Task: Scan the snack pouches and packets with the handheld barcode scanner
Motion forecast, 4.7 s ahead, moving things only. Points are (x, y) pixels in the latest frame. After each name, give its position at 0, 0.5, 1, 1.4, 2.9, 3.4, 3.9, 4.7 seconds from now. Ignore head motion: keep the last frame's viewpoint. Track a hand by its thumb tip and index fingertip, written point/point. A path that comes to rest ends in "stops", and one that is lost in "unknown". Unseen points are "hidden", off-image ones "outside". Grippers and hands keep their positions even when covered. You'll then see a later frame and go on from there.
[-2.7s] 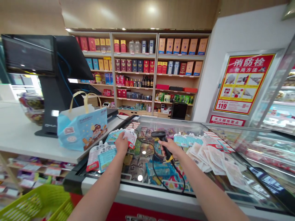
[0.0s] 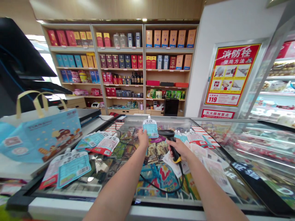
black and yellow barcode scanner: (171, 142) (143, 141) (119, 146) (122, 146) (171, 137) (167, 142) (167, 142) (128, 145)
blue spout pouch: (150, 128) (127, 131) (103, 139) (106, 140) (96, 142) stops
blue spout pouch: hidden (171, 140) (171, 140) (171, 140) hidden (147, 126) (147, 127) (101, 134)
left hand: (145, 130)/(146, 130) (121, 132)/(123, 132) (93, 139)/(95, 136) (94, 140)/(96, 134) unknown
right hand: (164, 141)/(169, 142) (135, 140)/(140, 141) (111, 147)/(116, 147) (113, 145)/(120, 146) (165, 135)/(169, 138) (160, 141)/(165, 143) (160, 142)/(165, 144) (119, 145)/(126, 146)

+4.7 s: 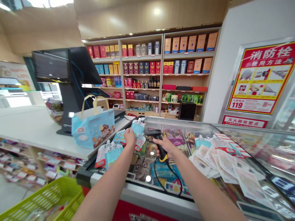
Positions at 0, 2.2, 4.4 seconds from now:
black and yellow barcode scanner: (158, 141) (200, 140) (149, 140)
blue spout pouch: (202, 143) (198, 140) (128, 131)
left hand: (132, 129)/(134, 128) (187, 135)/(186, 134) (125, 131)/(124, 130)
right hand: (151, 140)/(156, 142) (193, 136)/(195, 140) (143, 140)/(147, 141)

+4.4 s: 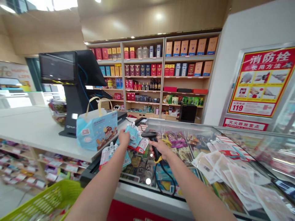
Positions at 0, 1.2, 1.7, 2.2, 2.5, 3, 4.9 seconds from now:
black and yellow barcode scanner: (153, 142) (206, 145) (223, 148) (222, 148) (221, 150) (209, 143) (163, 144)
red and white spout pouch: hidden (221, 144) (216, 141) (212, 138) (196, 133) (184, 128) hidden
left hand: (129, 133)/(127, 131) (191, 140)/(190, 138) unknown
right hand: (148, 142)/(151, 143) (200, 143)/(203, 146) (217, 144)/(217, 147) (215, 143)/(216, 147) (214, 145)/(214, 148) (202, 139)/(204, 143) (158, 142)/(161, 144)

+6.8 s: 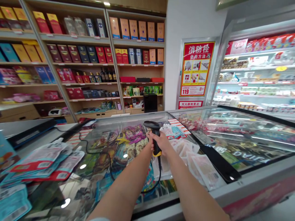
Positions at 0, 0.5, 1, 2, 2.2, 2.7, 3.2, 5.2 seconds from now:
black and yellow barcode scanner: (155, 134) (155, 134) (156, 135) (151, 145) (151, 145) (142, 150) (109, 159) (162, 129)
red and white spout pouch: (166, 132) hidden hidden (129, 135) (129, 135) (103, 142) (64, 153) (76, 164)
right hand: (148, 132)/(151, 135) (148, 133)/(151, 133) (149, 133)/(153, 136) (144, 146)/(149, 147) (144, 146)/(150, 147) (133, 149)/(139, 150) (99, 160)/(108, 160) (157, 126)/(158, 129)

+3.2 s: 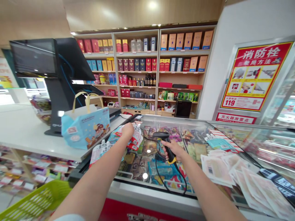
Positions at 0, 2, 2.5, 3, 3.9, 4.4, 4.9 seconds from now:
black and yellow barcode scanner: (166, 144) (214, 133) (208, 135) (202, 139) (194, 145) (192, 145) (161, 143)
red and white spout pouch: (136, 131) (143, 141) stops
blue spout pouch: (220, 144) hidden (187, 142) (172, 131) (169, 128) (167, 128) hidden
right hand: (160, 142)/(164, 145) (210, 128)/(209, 132) (202, 131)/(204, 136) (196, 135)/(198, 138) (188, 143)/(191, 146) (185, 143)/(187, 145) (154, 142)/(157, 144)

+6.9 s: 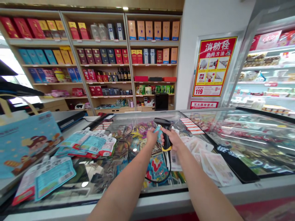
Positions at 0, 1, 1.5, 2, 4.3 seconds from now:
black and yellow barcode scanner: (165, 131) (161, 136) (161, 138) (133, 140) (171, 132)
blue spout pouch: (158, 133) (139, 122) (140, 123) (106, 129) (96, 145)
red and white spout pouch: hidden (172, 135) (172, 135) (172, 135) (164, 133)
left hand: (158, 130)/(157, 131) (135, 122)/(137, 124) (137, 121)/(138, 124) (108, 125)/(108, 128) (164, 132)/(163, 133)
right hand: (159, 128)/(160, 130) (155, 136)/(159, 138) (154, 136)/(157, 138) (125, 138)/(130, 140) (165, 129)/(167, 131)

